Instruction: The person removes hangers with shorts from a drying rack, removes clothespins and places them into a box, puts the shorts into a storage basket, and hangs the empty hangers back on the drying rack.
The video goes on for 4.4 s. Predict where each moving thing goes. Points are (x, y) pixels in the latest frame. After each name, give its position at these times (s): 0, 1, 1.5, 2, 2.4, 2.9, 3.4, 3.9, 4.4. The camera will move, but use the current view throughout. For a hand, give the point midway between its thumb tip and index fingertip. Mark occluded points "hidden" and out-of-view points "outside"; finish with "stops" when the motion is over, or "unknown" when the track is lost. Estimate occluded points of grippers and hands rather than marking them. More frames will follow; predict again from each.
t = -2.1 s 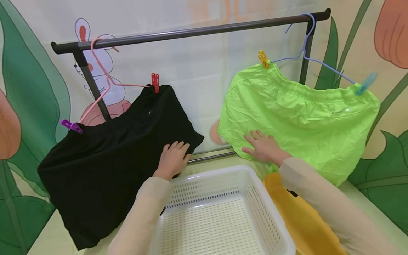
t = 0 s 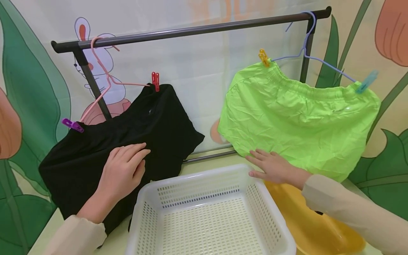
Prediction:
black shorts: (113, 154) (113, 154) (123, 158) stops
left hand: (148, 153) (91, 142) (75, 137) (74, 135) (74, 134) (73, 134) (75, 134) (72, 133) (71, 133)
right hand: (238, 161) (241, 168) stops

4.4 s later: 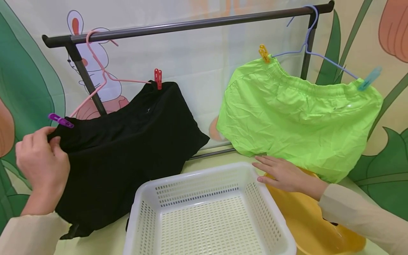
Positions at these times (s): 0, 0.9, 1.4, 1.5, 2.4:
black shorts: (119, 156) (119, 150) (119, 146) (119, 146) (125, 140)
pink hanger: (105, 72) (106, 67) (101, 61) (101, 61) (83, 41)
red clothespin: (158, 79) (159, 73) (158, 65) (159, 66) (165, 47)
purple clothespin: (61, 120) (59, 114) (55, 112) (54, 113) (30, 110)
left hand: (65, 131) (63, 125) (60, 123) (58, 123) (41, 122)

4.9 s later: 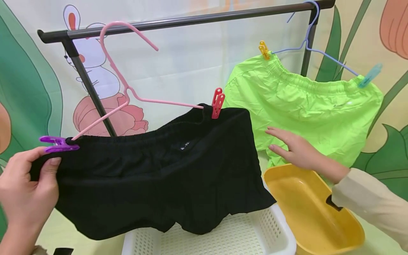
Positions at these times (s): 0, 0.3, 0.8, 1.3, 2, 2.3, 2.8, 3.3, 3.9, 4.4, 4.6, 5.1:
black shorts: (161, 178) (163, 184) (169, 188) (175, 194) (182, 203) (184, 208) (186, 211) stops
pink hanger: (127, 90) (141, 102) (155, 114) (170, 123) (185, 135) (188, 141) (192, 148) (194, 153) (193, 153) (195, 150) stops
red clothespin: (217, 103) (223, 115) (231, 126) (240, 135) (249, 150) (249, 156) (251, 163) (253, 169) stops
purple clothespin: (59, 145) (72, 150) (88, 158) (107, 164) (128, 173) (133, 177) (140, 183) (143, 188) (143, 186) (143, 182) stops
left hand: (65, 148) (76, 151) (91, 157) (107, 165) (126, 175) (130, 178) (138, 183) (141, 187) (141, 186) (141, 182) stops
right hand: (256, 138) (253, 137) (250, 136) (250, 139) (255, 155) (255, 161) (256, 168) (256, 171) (246, 158) stops

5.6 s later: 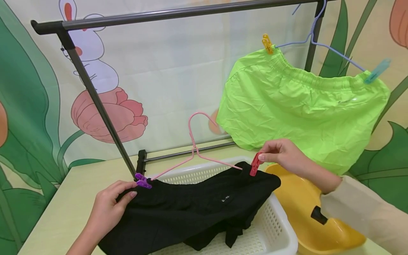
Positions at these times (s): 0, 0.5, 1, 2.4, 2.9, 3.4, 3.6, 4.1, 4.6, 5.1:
red clothespin: (256, 164) (265, 158) (270, 161) (280, 176) (281, 183) (282, 188) (283, 191) stops
right hand: (247, 156) (257, 150) (260, 153) (265, 165) (265, 171) (265, 175) (264, 176) (265, 179) (265, 181) (265, 183)

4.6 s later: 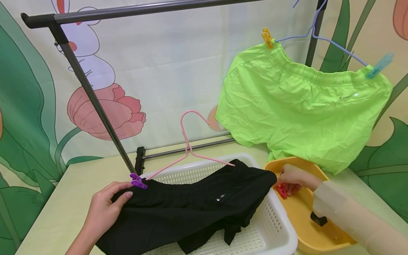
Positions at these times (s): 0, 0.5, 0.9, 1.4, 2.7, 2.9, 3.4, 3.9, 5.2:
right hand: (265, 178) (265, 180) (265, 180) (267, 169) (260, 147) (258, 144) (252, 141) (244, 140) (213, 150)

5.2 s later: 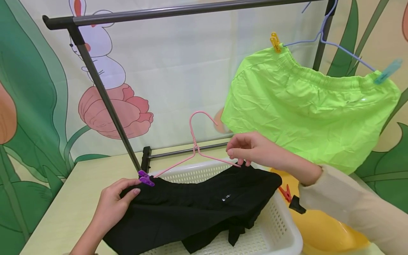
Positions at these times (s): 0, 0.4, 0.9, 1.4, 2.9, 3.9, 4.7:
right hand: (221, 150) (215, 151) (205, 152) (193, 155) (158, 162) (148, 173) (145, 174)

